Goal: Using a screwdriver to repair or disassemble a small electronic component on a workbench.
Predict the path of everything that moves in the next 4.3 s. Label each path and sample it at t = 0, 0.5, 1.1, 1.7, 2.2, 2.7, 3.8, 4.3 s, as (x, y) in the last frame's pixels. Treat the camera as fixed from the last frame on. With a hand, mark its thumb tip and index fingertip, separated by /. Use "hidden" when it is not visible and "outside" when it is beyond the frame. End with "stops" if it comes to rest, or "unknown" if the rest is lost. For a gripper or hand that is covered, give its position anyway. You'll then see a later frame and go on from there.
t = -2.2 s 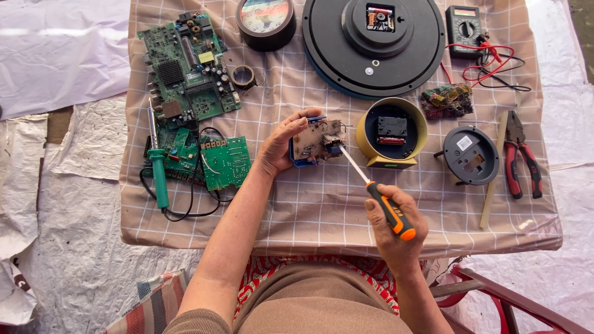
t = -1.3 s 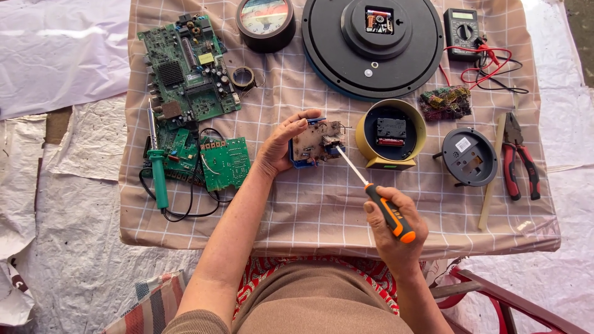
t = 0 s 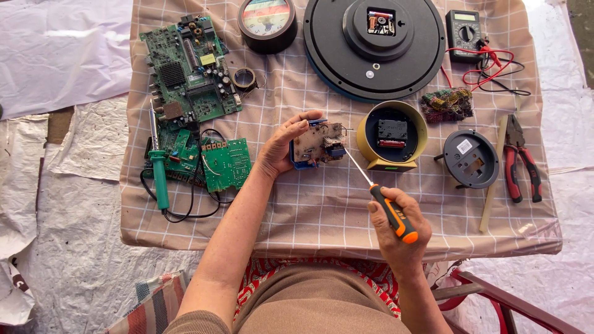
orange and black screwdriver: (385, 203) (371, 210) (386, 204) (382, 205) (372, 206) stops
right hand: (374, 204)/(388, 192) (361, 215)/(371, 200) (374, 206)/(386, 195) (370, 207)/(383, 195) (361, 210)/(375, 196) stops

